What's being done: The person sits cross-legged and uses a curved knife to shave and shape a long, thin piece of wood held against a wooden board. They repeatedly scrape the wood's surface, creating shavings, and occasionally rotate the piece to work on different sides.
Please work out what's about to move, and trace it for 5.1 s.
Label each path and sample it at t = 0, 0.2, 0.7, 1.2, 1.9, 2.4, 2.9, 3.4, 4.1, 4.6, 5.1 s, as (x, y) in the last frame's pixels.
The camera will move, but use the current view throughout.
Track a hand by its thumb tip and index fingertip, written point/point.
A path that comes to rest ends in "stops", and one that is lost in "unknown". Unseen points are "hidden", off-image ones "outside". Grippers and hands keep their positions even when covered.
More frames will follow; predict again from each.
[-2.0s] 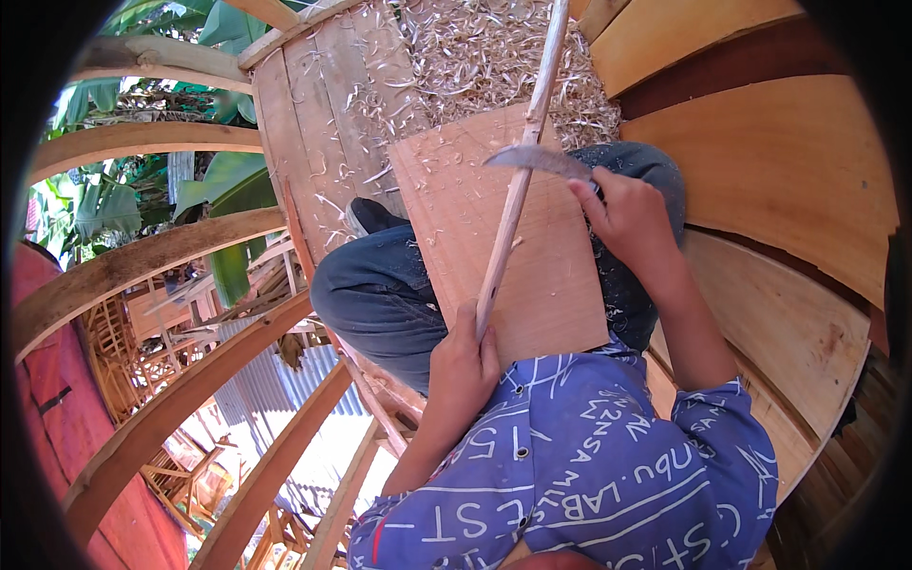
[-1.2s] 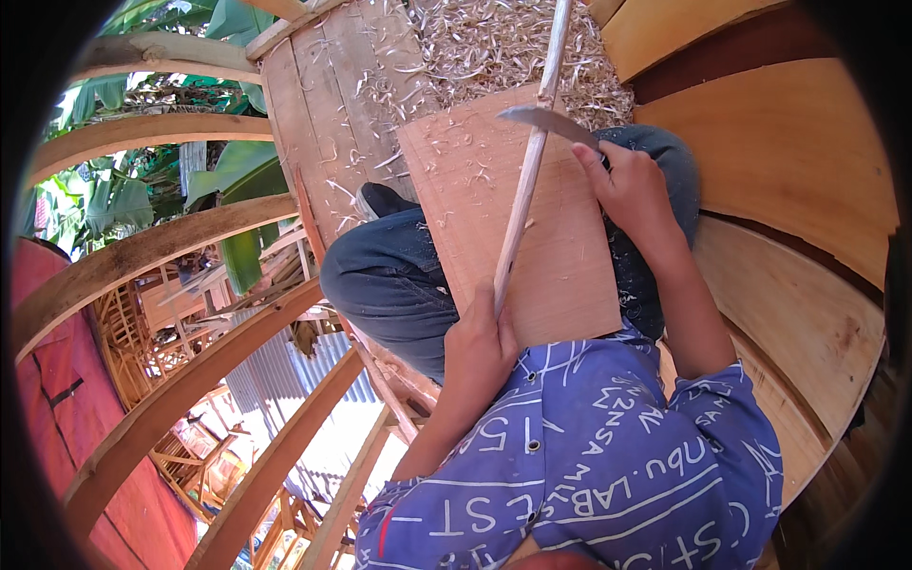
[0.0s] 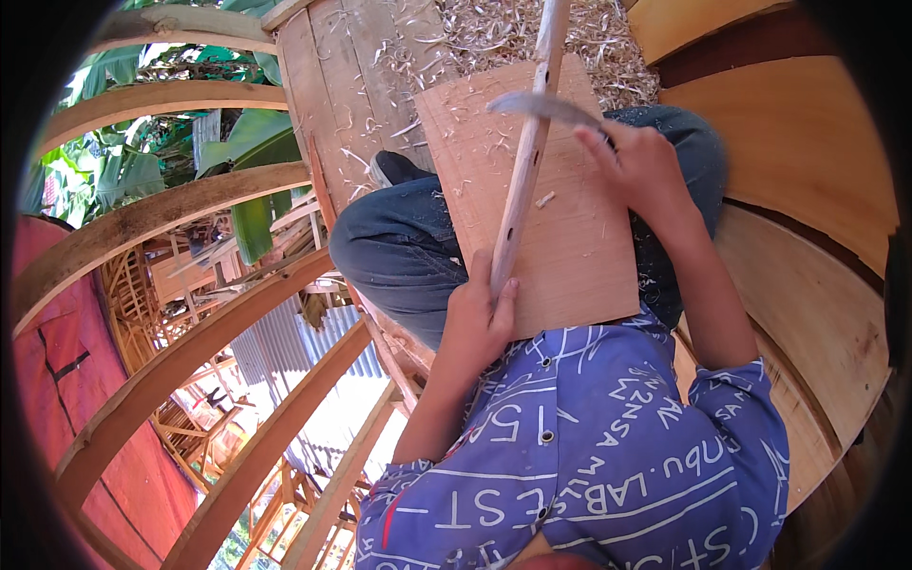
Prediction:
curved knife with a dark handle: (571, 114) (606, 83) (570, 203) (578, 212) (587, 174) (568, 192) (566, 177) (581, 158) (606, 134) (634, 104) (568, 188)
long thin wooden piece with slots: (539, 117) (532, 109) (549, 134) (546, 122) (534, 129) (533, 136) (522, 132) (510, 135) (560, 140) (557, 160) (544, 156)
left hand: (514, 279)/(499, 255) (511, 278)/(498, 253) (533, 279)/(519, 243) (534, 275)/(521, 237) (529, 277)/(517, 245) (529, 271)/(520, 243) (525, 270)/(518, 244) (523, 273)/(513, 247) (538, 288)/(524, 247) (521, 317)/(504, 275) (513, 309)/(488, 265)
right hand: (603, 115)/(622, 131) (615, 107)/(626, 124) (573, 222)/(599, 223) (574, 226)/(615, 227) (589, 192)/(628, 202) (561, 217)/(607, 214) (556, 198)/(607, 191) (582, 177)/(621, 179) (604, 152)/(648, 174) (637, 136)/(667, 153) (565, 214)/(594, 211)

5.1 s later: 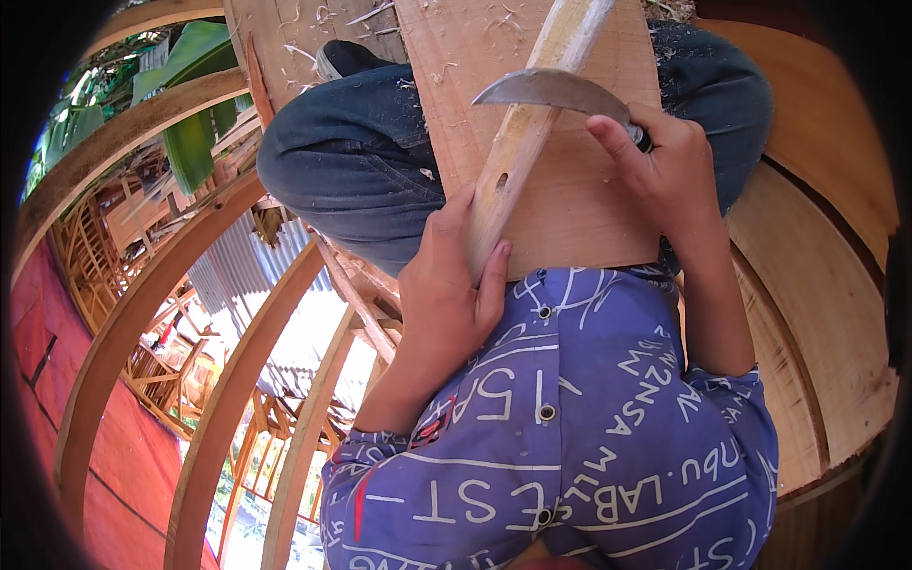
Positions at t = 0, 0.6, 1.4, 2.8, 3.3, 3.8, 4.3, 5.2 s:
curved knife with a dark handle: (587, 97) (650, 60) (589, 132) (629, 25) (609, 56) (586, 93) (618, 28) (586, 59)
long thin wooden piece with slots: (561, 51) (598, 61) (565, 52) (550, 47) (580, 89) (537, 67) (544, 67) (534, 63)
left hand: (501, 246)/(472, 187) (538, 251)/(506, 217) (522, 237)/(503, 203) (517, 233)/(499, 201) (518, 266)/(502, 236) (514, 262)/(497, 228) (513, 266)/(496, 227) (509, 254)/(494, 211)
right hand: (583, 130)/(615, 131) (592, 97)/(587, 94) (580, 156)/(637, 161) (629, 44)/(686, 89) outside/(700, 36) (587, 105)/(644, 138) (608, 46)/(672, 71) (614, 92)/(626, 107)

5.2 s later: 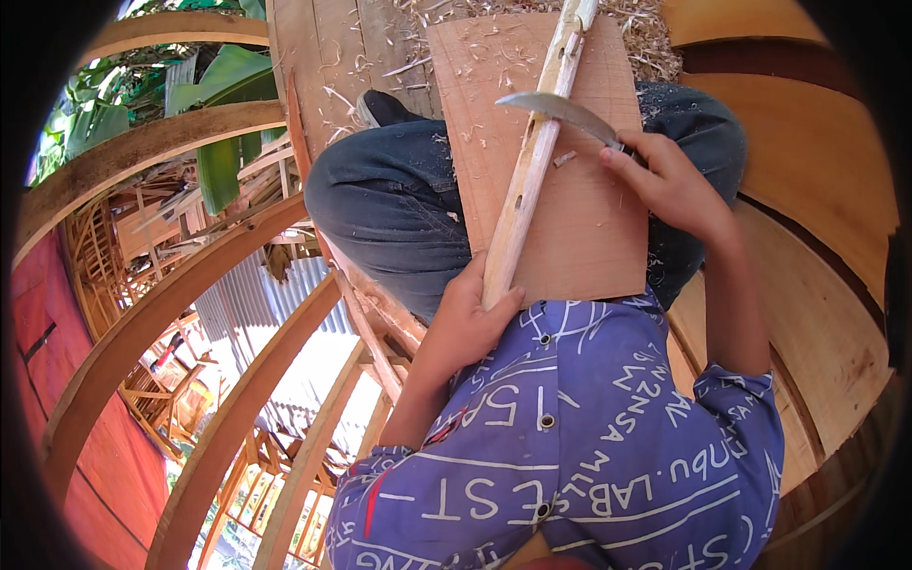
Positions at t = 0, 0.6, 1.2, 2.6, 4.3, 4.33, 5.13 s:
curved knife with a dark handle: (586, 121) (600, 109) (603, 97) (586, 112) (611, 123) (605, 131) (623, 140)
long thin wooden piece with slots: (543, 125) (544, 121) (545, 125) (519, 139) (543, 145) stops
left hand: (518, 290)/(506, 254) (517, 294)/(505, 259) (517, 294)/(504, 256) (475, 295)/(455, 291) (481, 274)/(474, 273) (479, 275)/(473, 271) (481, 273)/(472, 264)
right hand: (607, 150)/(619, 161) (616, 150)/(619, 151) (623, 133)/(619, 128) (613, 134)/(626, 139) (629, 181)/(622, 159) (625, 190)/(613, 164) (665, 171)/(638, 160)

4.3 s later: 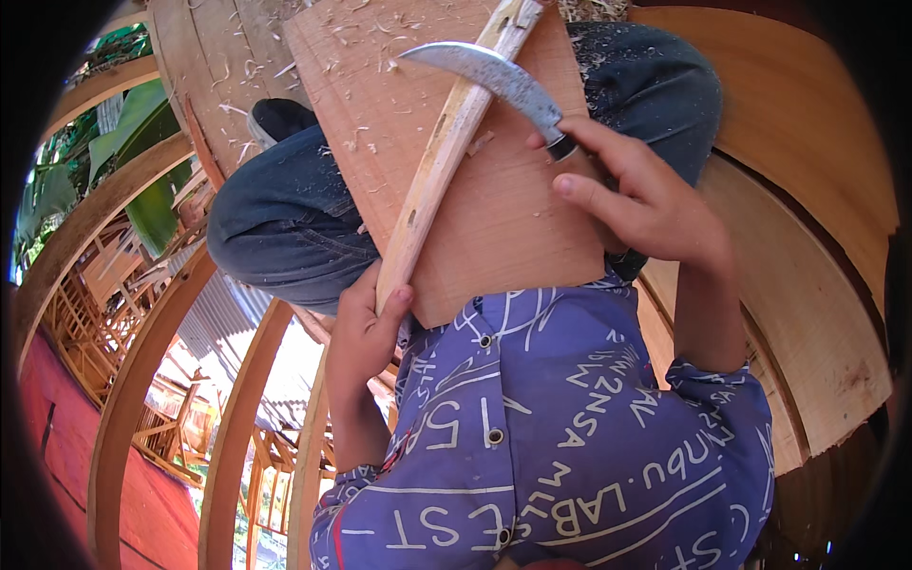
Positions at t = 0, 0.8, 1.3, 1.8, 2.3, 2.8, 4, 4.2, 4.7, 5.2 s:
curved knife with a dark handle: (529, 97) (553, 105) (537, 114) (592, 63) (593, 58) (686, 20) (594, 48) (588, 44) (527, 79) (550, 58)
long thin wooden piece with slots: (459, 123) (460, 125) (449, 127) (460, 122) (468, 114) (460, 115) (444, 104) (438, 104) (439, 105) (450, 104)
right hand: (561, 171)/(544, 136) (612, 141)/(578, 127) (594, 157)/(566, 144) (621, 128)/(592, 120) (616, 123)/(589, 113) (688, 86)/(655, 72) (632, 102)/(594, 98) (611, 103)/(588, 91) (560, 138)/(550, 118) (587, 97)/(561, 101)

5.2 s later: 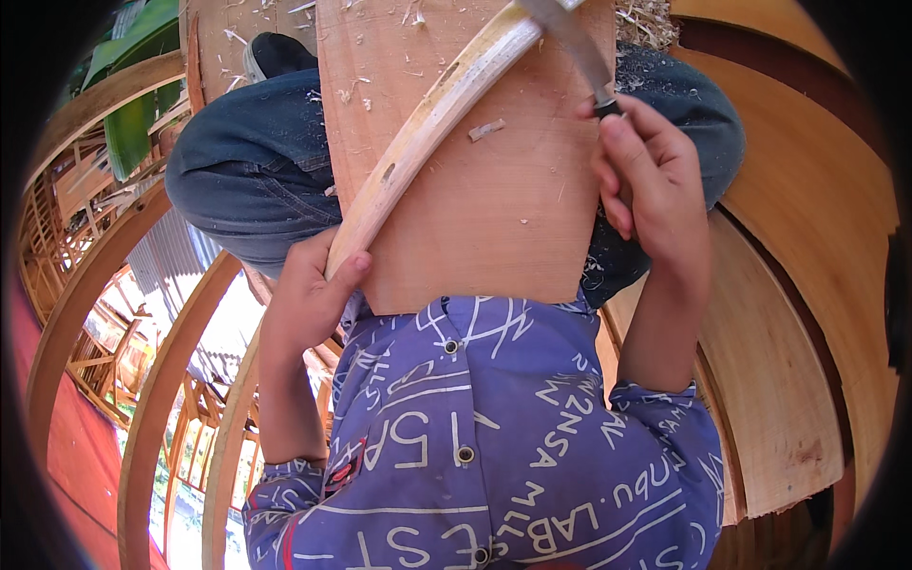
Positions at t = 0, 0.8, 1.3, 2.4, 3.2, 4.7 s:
curved knife with a dark handle: (589, 61) (651, 59) (628, 52) (637, 45) (647, 43) (501, 119)
long thin wooden piece with slots: (460, 81) (474, 82) (469, 75) (457, 75) (461, 71) (460, 45)
left hand: (371, 255)/(364, 251) (370, 254)/(364, 252) (372, 247)/(364, 258) (366, 245)/(362, 256) (369, 241)/(362, 257) (392, 237)/(378, 225)
right hand: (616, 112)/(584, 108) (655, 116)/(637, 109) (625, 108)/(644, 94) (620, 101)/(645, 88) (633, 105)/(636, 95) (515, 163)/(551, 166)

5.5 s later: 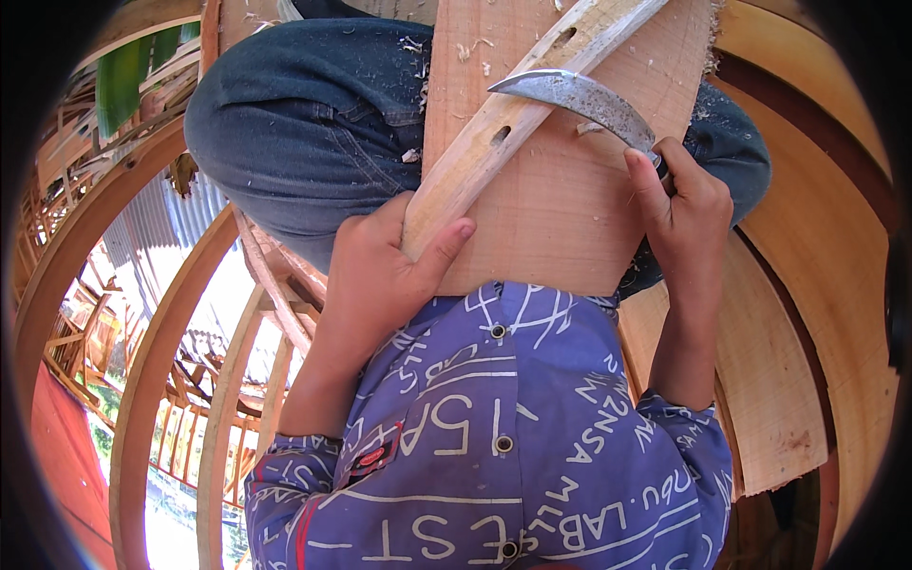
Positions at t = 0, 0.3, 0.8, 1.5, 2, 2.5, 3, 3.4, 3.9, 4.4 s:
curved knife with a dark handle: (617, 117) (650, 104) (618, 132) (643, 108) (647, 80) (660, 64) (699, 50) (606, 121) (621, 112) (628, 135)
long thin wooden piece with slots: (576, 47) (591, 50) (591, 53) (595, 48) (585, 30) (588, 27) (575, 43) (575, 52) (577, 49) (587, 58)
left hand: (471, 225)/(441, 215) (476, 229)/(445, 218) (480, 234)/(453, 218) (487, 225)/(455, 225) (486, 220)/(455, 217) (486, 219)/(459, 206) (480, 223)/(454, 210) (465, 217)/(445, 231) (459, 216)/(431, 247) (460, 226)/(438, 257)
right hand: (629, 157)/(656, 172) (660, 141)/(680, 163) (635, 170)/(656, 182) (646, 142)/(674, 161) (658, 116)/(685, 145) (667, 93)/(694, 127) (705, 92)/(714, 124) (618, 157)/(661, 181) (633, 141)/(667, 173) (654, 158)/(682, 184)

